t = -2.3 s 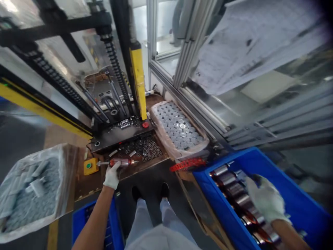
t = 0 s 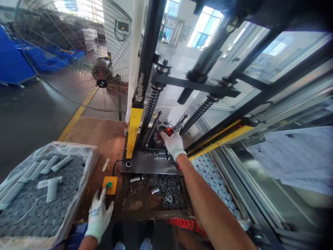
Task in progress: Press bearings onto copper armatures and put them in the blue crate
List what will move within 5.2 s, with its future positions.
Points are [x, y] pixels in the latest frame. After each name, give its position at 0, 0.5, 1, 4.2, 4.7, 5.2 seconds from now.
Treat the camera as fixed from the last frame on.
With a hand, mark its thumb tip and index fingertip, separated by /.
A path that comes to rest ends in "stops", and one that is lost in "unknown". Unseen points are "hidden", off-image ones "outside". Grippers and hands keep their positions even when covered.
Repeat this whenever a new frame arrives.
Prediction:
copper armature: [166, 133] [164, 130] hidden hidden [160, 131] [160, 131]
copper armature: hidden hidden hidden hidden [157, 228] [164, 197]

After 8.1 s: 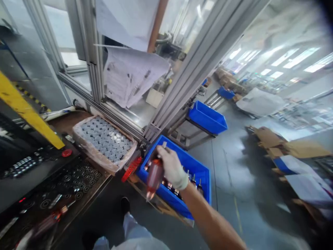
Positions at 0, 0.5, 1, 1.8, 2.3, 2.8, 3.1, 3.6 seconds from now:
copper armature: [155, 174] [161, 171] [164, 170] hidden hidden hidden hidden hidden
copper armature: hidden hidden [31, 227] [47, 194] [61, 192] outside outside outside
small steel bearing: hidden hidden outside [69, 179] [76, 182] [54, 144] [5, 118] outside

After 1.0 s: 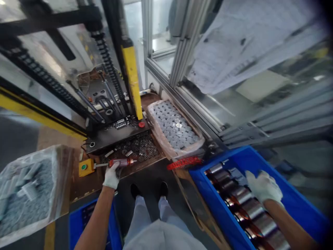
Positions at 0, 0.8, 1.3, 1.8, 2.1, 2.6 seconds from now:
copper armature: [119, 163] [130, 150] [135, 153] [116, 125] [87, 99] [85, 93]
small steel bearing: [95, 166] [141, 146] [143, 151] [142, 116] [125, 91] [101, 78]
left hand: [120, 160]/[117, 158] [109, 134]/[108, 132] [111, 111]/[111, 111] [110, 112]/[111, 112] [105, 162]/[108, 159] [93, 170]/[87, 164]
right hand: [243, 165]/[246, 165] [127, 149]/[131, 145] [132, 155]/[134, 148] [120, 126]/[126, 120] [103, 100]/[111, 95] [96, 100]/[105, 94]

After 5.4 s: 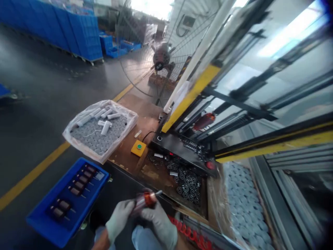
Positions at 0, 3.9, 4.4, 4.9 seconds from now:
copper armature: [203, 122] outside outside hidden
copper armature: [143, 203] hidden [172, 172] [199, 183]
small steel bearing: hidden hidden [160, 158] [205, 185]
right hand: [142, 211]/[144, 190] outside outside [196, 175]/[195, 174]

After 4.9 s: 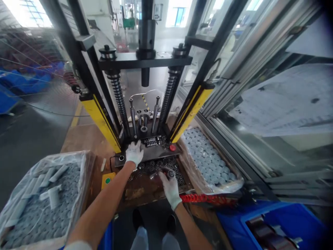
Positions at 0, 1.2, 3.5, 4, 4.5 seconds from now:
copper armature: [166, 175] [165, 153] hidden hidden [129, 133]
small steel bearing: [171, 174] [185, 150] hidden hidden hidden
right hand: [160, 171]/[162, 168] [163, 151]/[166, 146] unknown

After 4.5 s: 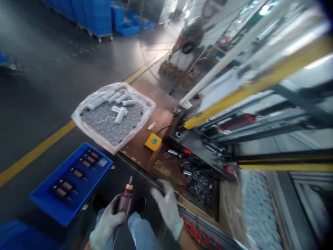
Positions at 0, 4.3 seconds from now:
copper armature: [124, 204] [184, 178]
left hand: [125, 211]/[124, 193] [187, 174]/[183, 170]
right hand: [155, 186]/[158, 180] outside

